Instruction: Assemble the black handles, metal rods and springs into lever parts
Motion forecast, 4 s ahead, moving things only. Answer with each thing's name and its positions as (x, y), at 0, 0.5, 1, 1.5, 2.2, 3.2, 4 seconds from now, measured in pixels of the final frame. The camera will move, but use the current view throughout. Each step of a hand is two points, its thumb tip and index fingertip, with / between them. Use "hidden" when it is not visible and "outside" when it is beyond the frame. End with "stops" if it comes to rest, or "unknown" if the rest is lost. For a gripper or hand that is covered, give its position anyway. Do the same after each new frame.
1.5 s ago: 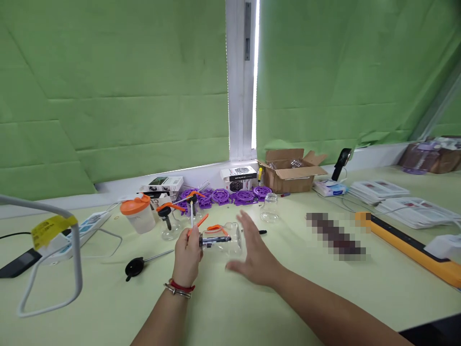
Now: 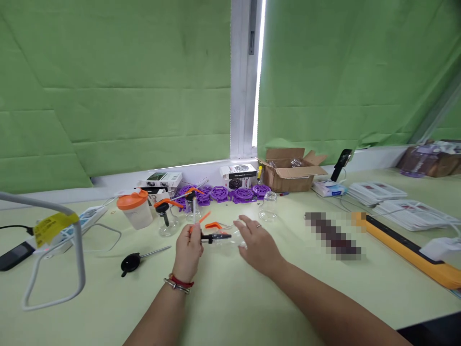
clear plastic bottle: (230, 237) (288, 203) (282, 204) stops
black and orange sprayer head: (203, 237) (200, 247) (196, 253) (200, 247) stops
clear plastic bottle: (167, 224) (167, 224) (167, 224) (166, 222) (236, 250) (242, 249) (245, 250)
black and orange sprayer head: (163, 207) (163, 207) (163, 207) (163, 208) (207, 246) stops
left hand: (199, 224)/(200, 235) (203, 230)/(197, 241) (199, 234)/(192, 246) (176, 212)/(154, 208) (223, 250)/(213, 231) (208, 241)/(208, 243) (208, 239)/(209, 247)
right hand: (245, 244)/(235, 224) (280, 206)/(293, 204) (277, 206)/(292, 200) (250, 237)/(259, 211) (245, 236)/(233, 239) (251, 239)/(242, 231) (247, 270)/(238, 234)

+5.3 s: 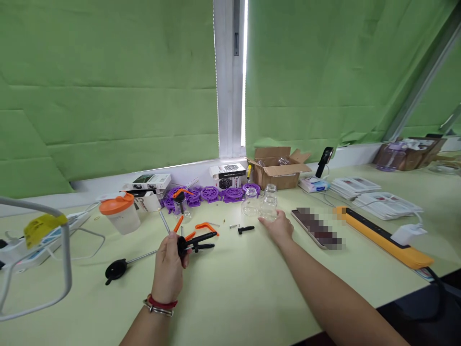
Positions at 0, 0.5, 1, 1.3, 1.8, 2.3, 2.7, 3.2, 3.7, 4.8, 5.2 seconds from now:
black and orange sprayer head: (181, 246) (167, 262) (171, 270) (182, 258) stops
clear plastic bottle: (183, 211) (183, 211) (183, 211) (186, 210) (200, 203) (228, 254) (230, 245) (230, 251) (240, 232) (267, 209) (268, 207)
black and orange sprayer head: (179, 196) (179, 196) (179, 196) (182, 196) (174, 202) (201, 248) (197, 243) (200, 247) (209, 216) (179, 234) (179, 234)
left hand: (177, 234)/(183, 242) (184, 240)/(177, 256) (176, 246)/(164, 261) (187, 206)/(177, 191) (188, 202)/(178, 195) (197, 231)/(199, 245) (197, 235)/(197, 241) (199, 233)/(201, 245) (209, 246)/(194, 218) (176, 225)/(181, 238) (177, 226)/(183, 233)
right hand: (261, 218)/(276, 211) (261, 214)/(275, 201) (260, 216)/(270, 201) (259, 218)/(266, 201) (245, 228)/(242, 216) (233, 271)/(228, 240) (236, 264)/(233, 230) (237, 263)/(231, 243) (235, 249)/(242, 218) (259, 219)/(279, 200) (263, 222)/(278, 211)

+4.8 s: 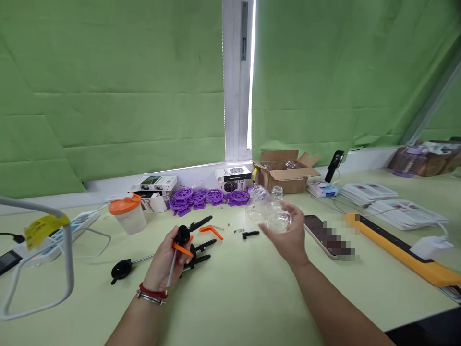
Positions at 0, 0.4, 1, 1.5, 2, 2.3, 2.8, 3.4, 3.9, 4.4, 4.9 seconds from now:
black and orange sprayer head: (183, 236) (183, 237) (189, 242) (212, 251) (216, 252) (216, 251) (211, 252) (215, 253) (214, 248) (225, 243) (223, 241)
left hand: (181, 227)/(186, 240) (181, 228)/(187, 236) (190, 233)/(193, 238) (209, 247)/(215, 248) (217, 257)/(221, 241) (217, 253)/(224, 247) (218, 254)/(220, 254) (218, 271)/(217, 252) (217, 255)/(219, 246) (191, 234)/(197, 233) (206, 253)/(216, 244)
right hand: (265, 224)/(286, 206) (269, 227)/(285, 217) (267, 220)/(289, 207) (223, 256)/(225, 255) (229, 250)/(227, 258) (229, 248)/(228, 258) (227, 248)/(228, 255) (230, 248)/(233, 253) (229, 245)/(227, 247) stops

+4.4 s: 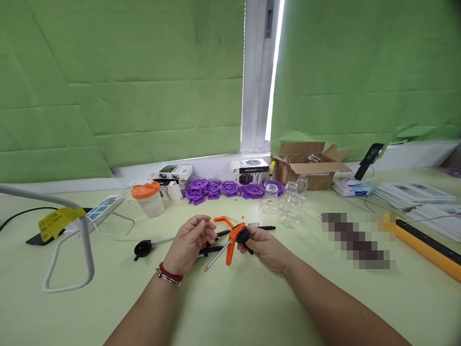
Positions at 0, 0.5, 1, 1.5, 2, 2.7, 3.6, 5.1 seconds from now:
black and orange sprayer head: (240, 234) (238, 231) (225, 250) (222, 230) (225, 235) stops
left hand: (206, 222)/(212, 221) (221, 241)/(231, 233) (234, 254)/(235, 235) (235, 247)/(222, 225) (242, 256)/(221, 220) (239, 256)/(223, 219) (239, 255)/(225, 221) (237, 251)/(227, 222)
right hand: (245, 239)/(239, 237) (244, 237)/(238, 236) (237, 255)/(236, 250) (240, 236)/(243, 240) (233, 245)/(240, 248) (233, 248)/(234, 243) (233, 249)/(235, 245) (236, 242)/(233, 239)

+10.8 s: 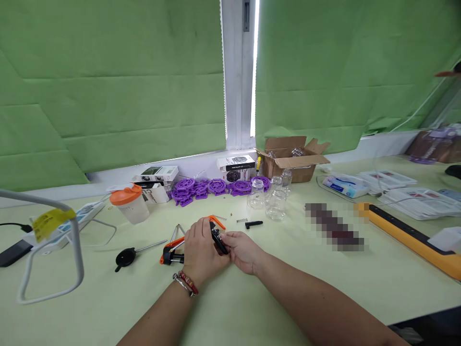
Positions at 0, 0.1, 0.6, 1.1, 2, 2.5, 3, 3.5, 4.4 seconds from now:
black and orange sprayer head: (216, 235) (217, 235) (216, 236) (216, 235) (217, 240) (217, 241) (217, 241) (211, 232) (221, 248)
left hand: (223, 245)/(213, 220) (222, 244)/(213, 220) (222, 244)/(213, 219) (222, 246)/(212, 219) (225, 256)/(218, 226) (229, 260)/(217, 226) (230, 261)/(216, 225) (221, 248)/(210, 221) (226, 247)/(223, 243)
right hand: (221, 235)/(218, 240) (220, 237)/(218, 239) (221, 234)/(218, 239) (220, 238)/(219, 239) (243, 211)/(242, 212) (239, 219)/(236, 220) (237, 214)/(235, 214) (217, 254)/(220, 252) (244, 237)/(240, 231)

